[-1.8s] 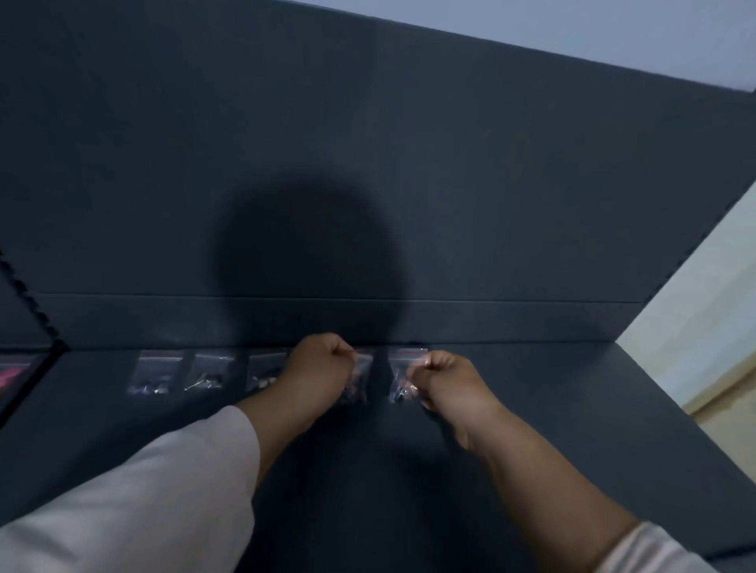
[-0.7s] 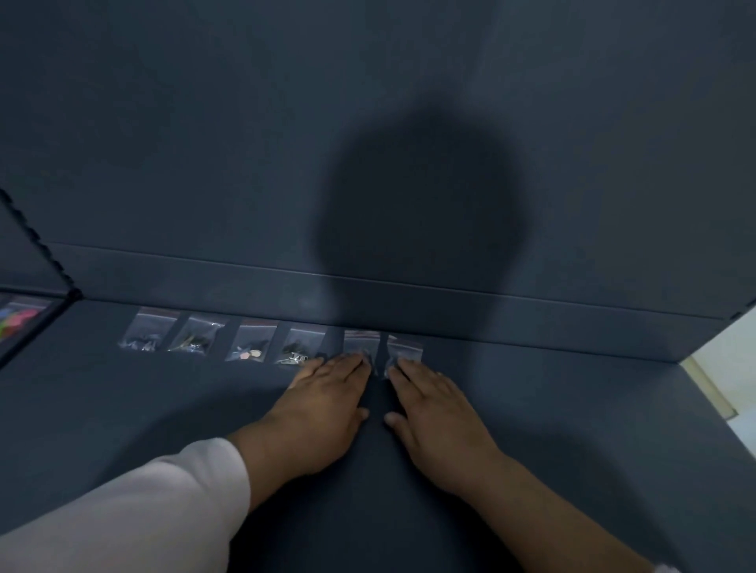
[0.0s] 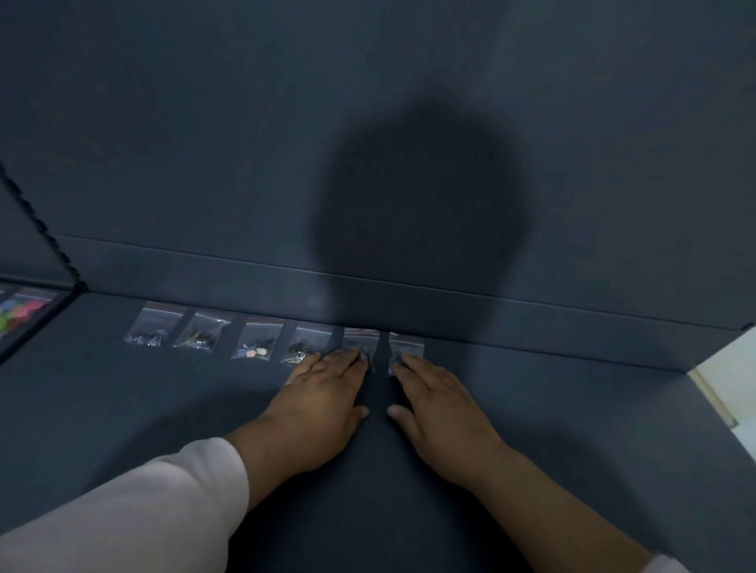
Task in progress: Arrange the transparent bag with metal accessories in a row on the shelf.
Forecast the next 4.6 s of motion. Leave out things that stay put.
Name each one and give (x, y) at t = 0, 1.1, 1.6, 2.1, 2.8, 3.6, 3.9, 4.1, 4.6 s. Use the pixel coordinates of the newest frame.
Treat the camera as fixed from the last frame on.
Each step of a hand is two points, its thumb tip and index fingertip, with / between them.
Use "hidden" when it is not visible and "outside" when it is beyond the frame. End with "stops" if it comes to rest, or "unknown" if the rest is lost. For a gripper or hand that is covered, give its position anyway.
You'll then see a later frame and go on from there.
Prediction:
left hand: (373, 396)/(373, 338) (335, 381)/(321, 327) (253, 378)/(240, 317) outside unknown
right hand: (385, 401)/(391, 351) (339, 394)/(341, 346) (273, 392)/(286, 340) outside outside outside outside outside outside

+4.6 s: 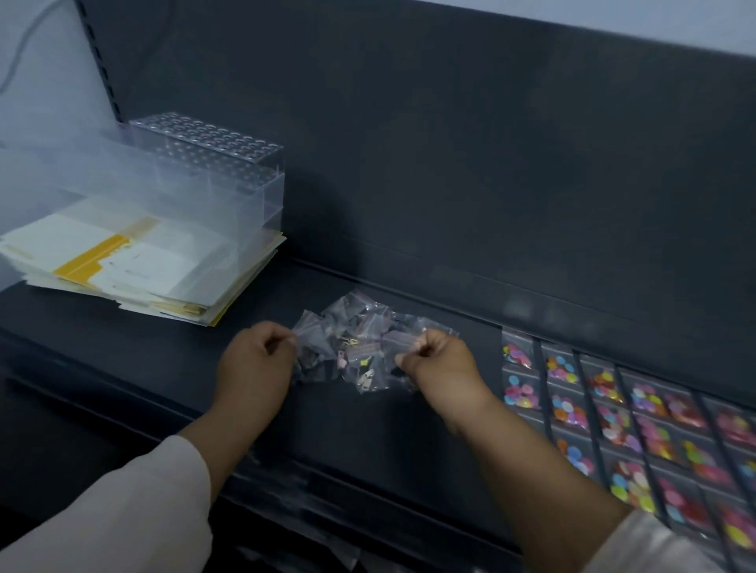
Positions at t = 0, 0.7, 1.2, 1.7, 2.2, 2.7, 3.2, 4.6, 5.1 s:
small clear zip bag of dark metal clips: (310, 343) (693, 509) outside outside outside outside outside outside outside
small clear zip bag of metal accessories: (399, 352) outside outside outside outside outside outside hidden outside
left hand: (291, 339)/(297, 344) (708, 518)/(708, 518) outside outside outside outside outside outside outside
right hand: (398, 359)/(411, 361) outside outside outside outside outside outside outside outside

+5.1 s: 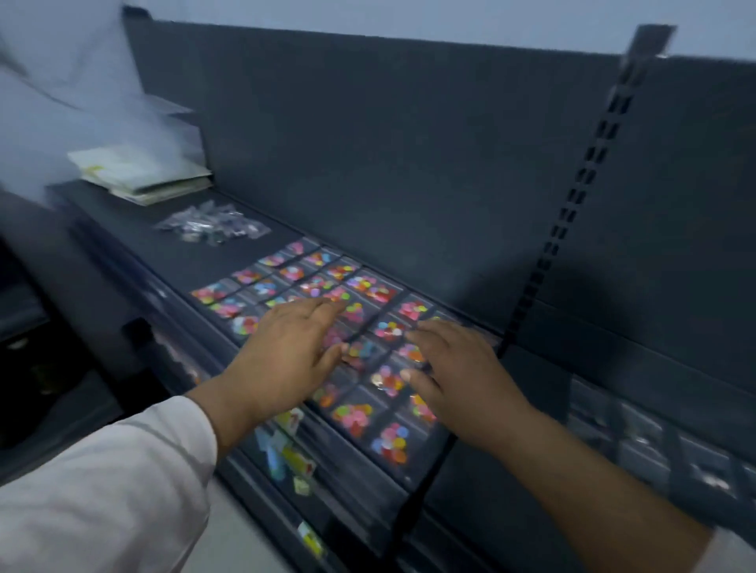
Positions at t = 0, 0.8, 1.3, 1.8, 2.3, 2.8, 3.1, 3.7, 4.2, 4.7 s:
small clear zip bag with yellow and silver clips: hidden hidden (164, 208) (194, 232) (193, 225) (195, 219) (211, 224) (282, 363) (426, 464) (598, 477)
small clear zip bag of metal accessories: hidden hidden (220, 236) (220, 236) (220, 237) (217, 244) (229, 231) (280, 377) outside outside
left hand: (348, 347)/(339, 312) (81, 249)/(82, 218) (147, 212)/(148, 197) (193, 212)/(195, 213) (192, 208)/(190, 211) (195, 208)/(188, 204) (208, 210)/(207, 208) (284, 336)/(281, 339) (436, 429)/(426, 438) (599, 444)/(603, 459)
right hand: (402, 370)/(404, 337) (171, 262)/(187, 241) (208, 232)/(222, 229) (217, 228)/(226, 238) (222, 235)/(229, 231) (229, 240)/(218, 235) (236, 237)/(228, 229) (269, 381)/(274, 374) outside outside

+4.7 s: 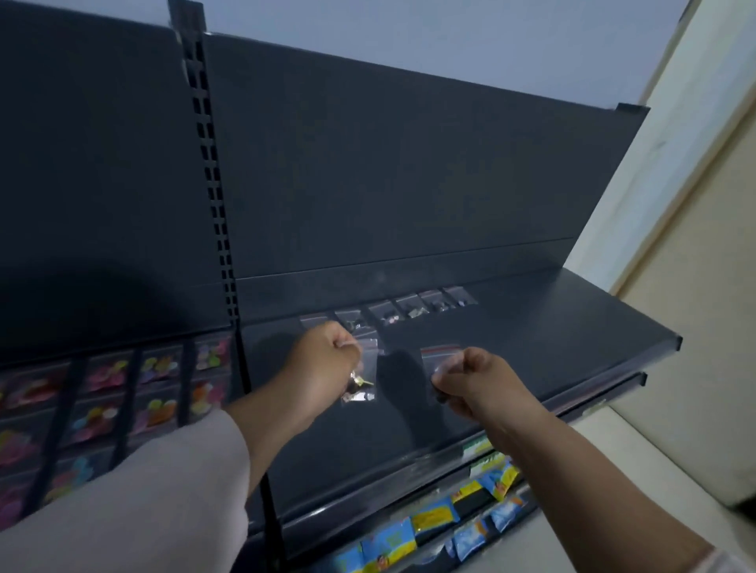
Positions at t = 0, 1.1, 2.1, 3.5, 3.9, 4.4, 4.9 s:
small clear zip bag with yellow and silver clips: (361, 369) (438, 330) (425, 325) hidden hidden hidden hidden
small clear zip bag of metal accessories: (441, 371) (457, 325) (440, 318) hidden hidden hidden hidden
left hand: (350, 349)/(358, 356) (428, 353)/(425, 345) (446, 354)/(412, 331) outside unknown
right hand: (432, 378)/(442, 373) (470, 337)/(458, 335) (448, 358)/(430, 341) (219, 503)/(184, 482) outside unknown

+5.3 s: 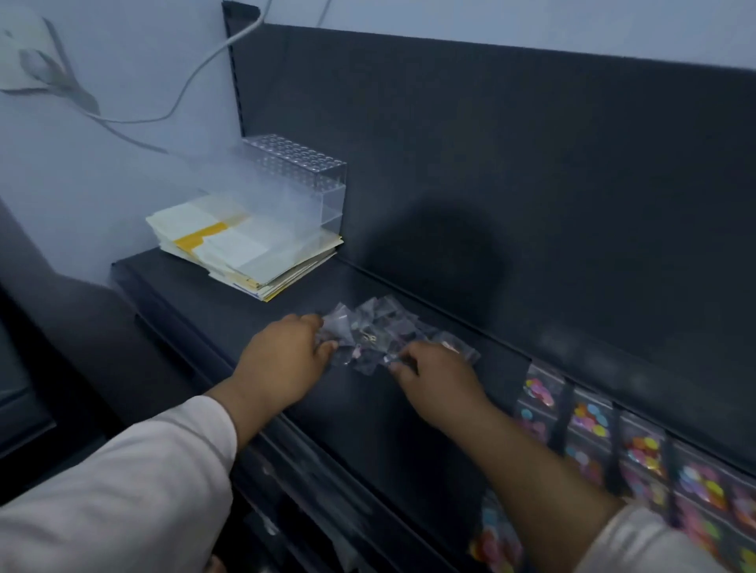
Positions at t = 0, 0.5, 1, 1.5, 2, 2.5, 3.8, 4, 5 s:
small clear zip bag of silver metal clips: hidden hidden (320, 305) (311, 298) (411, 356) outside hidden hidden hidden
small clear zip bag with pale metal charms: hidden hidden hidden (347, 310) (440, 386) hidden hidden hidden hidden
left hand: (334, 342)/(323, 328) (333, 321)/(321, 317) (324, 313)/(317, 315) (317, 300)/(312, 300) (412, 342)/(415, 336) outside unknown
right hand: (394, 361)/(402, 367) (364, 347)/(390, 342) (375, 346)/(379, 323) (374, 321)/(363, 328) (461, 389)/(468, 384) outside unknown

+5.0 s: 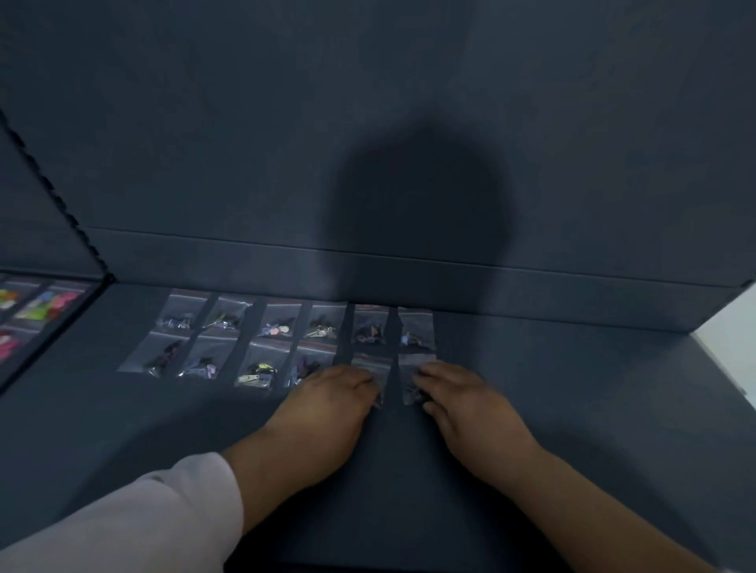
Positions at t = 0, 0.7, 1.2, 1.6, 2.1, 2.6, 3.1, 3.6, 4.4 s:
left hand: (356, 420)/(374, 405) (360, 410)/(366, 398) (290, 400)/(293, 370) (28, 448)/(38, 391) outside unknown
right hand: (432, 416)/(419, 394) (408, 406)/(405, 376) (347, 385)/(347, 356) (125, 427)/(142, 387) outside outside outside outside outside

